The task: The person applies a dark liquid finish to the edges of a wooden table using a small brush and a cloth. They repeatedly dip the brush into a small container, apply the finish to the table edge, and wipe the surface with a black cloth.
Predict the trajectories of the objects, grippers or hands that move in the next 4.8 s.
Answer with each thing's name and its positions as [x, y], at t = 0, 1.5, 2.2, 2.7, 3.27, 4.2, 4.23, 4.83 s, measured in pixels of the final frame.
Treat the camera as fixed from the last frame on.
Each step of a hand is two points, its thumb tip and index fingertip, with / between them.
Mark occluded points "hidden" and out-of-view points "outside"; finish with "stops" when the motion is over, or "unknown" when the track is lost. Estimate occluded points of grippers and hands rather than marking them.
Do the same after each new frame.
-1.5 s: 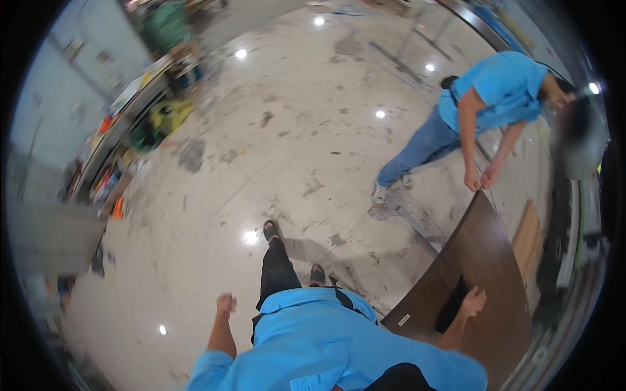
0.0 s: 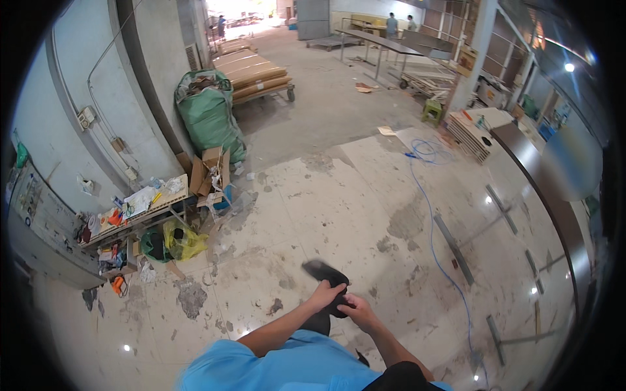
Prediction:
black cloth: [329, 282] [446, 121] [501, 115] [509, 119] [500, 144] hidden hidden [493, 114]
small jar of dark finish: hidden hidden hidden [493, 135] [493, 135] [497, 141] [499, 141] [490, 104]
left hand: [345, 285]/[339, 286] [441, 119]/[441, 122] [420, 120]/[418, 123] [452, 124]/[450, 126] [463, 112]/[462, 115] [483, 125]/[481, 127] [482, 124]/[480, 127] [488, 108]/[482, 101]
right hand: [338, 309]/[336, 301] [446, 118]/[446, 116] [504, 115]/[503, 116] [510, 117]/[510, 117] [501, 142]/[501, 143] [495, 146]/[495, 145] [496, 146]/[497, 144] [491, 110]/[487, 105]

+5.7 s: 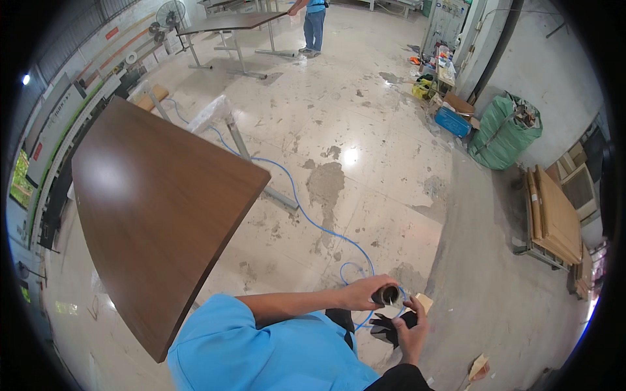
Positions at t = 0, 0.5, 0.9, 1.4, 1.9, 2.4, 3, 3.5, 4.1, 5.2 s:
black cloth: [390, 327] [426, 226] [418, 168] [401, 111] [370, 57] [351, 29] [321, 15] [302, 14] [289, 12] [282, 8]
small jar of dark finish: [386, 294] [393, 178] [371, 104] [369, 73] [369, 45] [354, 27] [325, 12] [308, 10] [293, 8] [286, 4]
small thin brush: hidden [398, 188] [379, 115] [378, 84] [373, 56] [360, 34] [330, 18] [311, 11] [296, 7] [289, 6]
left hand: [382, 309]/[398, 285] [399, 197]/[392, 175] [380, 120]/[374, 106] [377, 88]/[372, 78] [373, 61]/[371, 50] [361, 36]/[357, 30] [330, 20]/[324, 16] [311, 17]/[305, 14] [298, 14]/[292, 12] [290, 10]/[285, 8]
right hand: [393, 319]/[412, 302] [431, 204]/[429, 208] [423, 149]/[421, 157] [405, 96]/[403, 104] [369, 50]/[366, 54] [356, 25]/[347, 28] [338, 18]/[338, 21] [312, 12]/[311, 10] [298, 7]/[297, 6] [292, 5]/[292, 5]

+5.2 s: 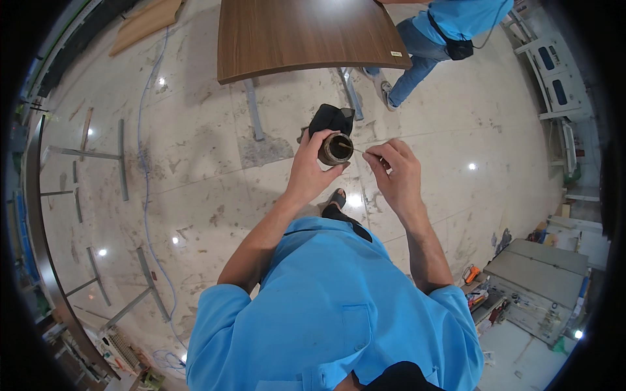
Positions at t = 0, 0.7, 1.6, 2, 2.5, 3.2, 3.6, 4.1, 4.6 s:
black cloth: [330, 119] [332, 117] [334, 118] [335, 117] [337, 114] [382, 99] [387, 82] [375, 88] hidden
small jar of dark finish: [336, 149] [336, 145] [336, 147] [338, 146] [339, 143] [380, 119] [385, 97] [374, 100] hidden
small thin brush: [355, 150] [354, 148] [352, 148] [354, 147] [357, 146] [396, 124] [406, 97] [403, 76] [398, 75]
left hand: [344, 165]/[335, 134] [343, 161]/[332, 131] [345, 163]/[336, 132] [345, 163]/[337, 131] [346, 160]/[338, 128] [386, 133]/[379, 109] [391, 109]/[384, 89] [382, 112]/[371, 91] unknown
right hand: [367, 157]/[371, 153] [367, 155]/[369, 153] [364, 157]/[366, 156] [367, 156]/[368, 154] [367, 157]/[369, 152] [400, 131]/[403, 127] [409, 105]/[410, 102] [402, 83]/[401, 82] [398, 80]/[397, 79]

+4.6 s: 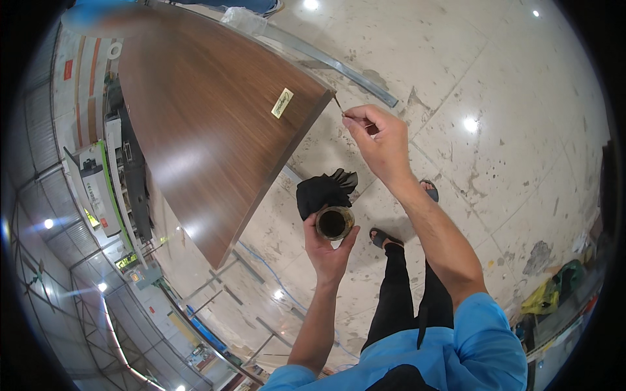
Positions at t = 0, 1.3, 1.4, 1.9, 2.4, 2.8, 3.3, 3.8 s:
black cloth: hidden [318, 208] [319, 209] [316, 219] [311, 229] [305, 236] [299, 243] [292, 253]
small jar of dark finish: hidden [331, 238] [331, 239] [328, 244] [325, 253] [319, 258] [313, 263] [306, 270]
small thin brush: [340, 108] [331, 120] [319, 132] [332, 118] [316, 128] [310, 138] [296, 166] [280, 189]
right hand: [347, 121]/[347, 117] [341, 126]/[340, 120] [334, 135]/[332, 130] [337, 133]/[336, 128] [327, 146]/[325, 143] [319, 154]/[317, 150] [305, 175]/[302, 170] [289, 195]/[286, 192]

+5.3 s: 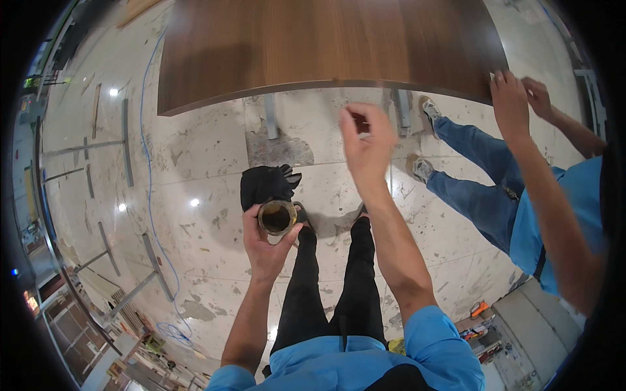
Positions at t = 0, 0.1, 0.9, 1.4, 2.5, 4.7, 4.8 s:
black cloth: [268, 185] [266, 185] [246, 190] [251, 189] [338, 171] [365, 183] [361, 183]
small jar of dark finish: [277, 217] [275, 217] [257, 220] [261, 222] [332, 208] [364, 218] [360, 218]
small thin brush: [341, 98] [350, 98] [296, 100] [382, 91] [483, 117] [459, 121] [439, 118]
left hand: [299, 227]/[268, 205] [297, 227]/[266, 205] [278, 230]/[246, 209] [282, 229]/[250, 207] [348, 221]/[324, 187] [378, 232]/[357, 200] [375, 233]/[352, 201]
right hand: [343, 115]/[346, 111] [350, 114]/[354, 111] [306, 117]/[307, 113] [374, 109]/[375, 106] [485, 129]/[486, 126] [459, 130]/[462, 127] [442, 130]/[444, 126]

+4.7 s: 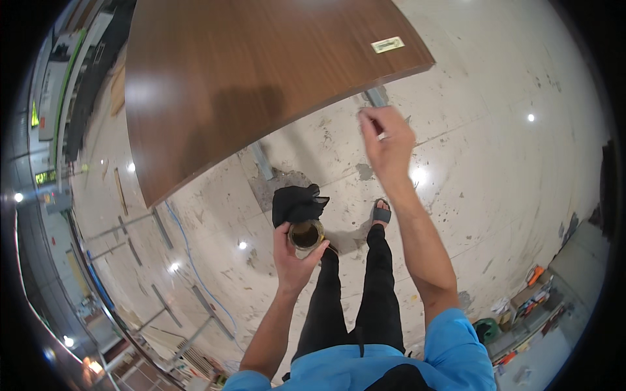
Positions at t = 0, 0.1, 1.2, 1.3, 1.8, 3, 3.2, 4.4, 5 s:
black cloth: [297, 203] [295, 205] [231, 247] [231, 247] [228, 242] [254, 223] [292, 209] [166, 228] [227, 251]
small jar of dark finish: [305, 235] [303, 235] [245, 266] [244, 266] [242, 262] [265, 250] [294, 243] [287, 322] [262, 316]
small thin brush: [358, 107] [331, 117] [247, 152] [241, 158] [225, 162] [404, 90] [323, 158] hidden hidden
left hand: [326, 244]/[293, 221] [324, 245]/[291, 222] [261, 269]/[236, 259] [260, 269]/[235, 259] [258, 267]/[232, 253] [282, 258]/[256, 239] [311, 257]/[291, 228] [306, 327]/[293, 304] [276, 323]/[261, 301]
right hand: [363, 116]/[364, 112] [342, 126]/[342, 122] [250, 167]/[250, 163] [245, 171]/[245, 166] [237, 174]/[238, 170] [401, 107]/[399, 106] [336, 174]/[332, 175] [177, 227]/[176, 222] [229, 257]/[232, 255]

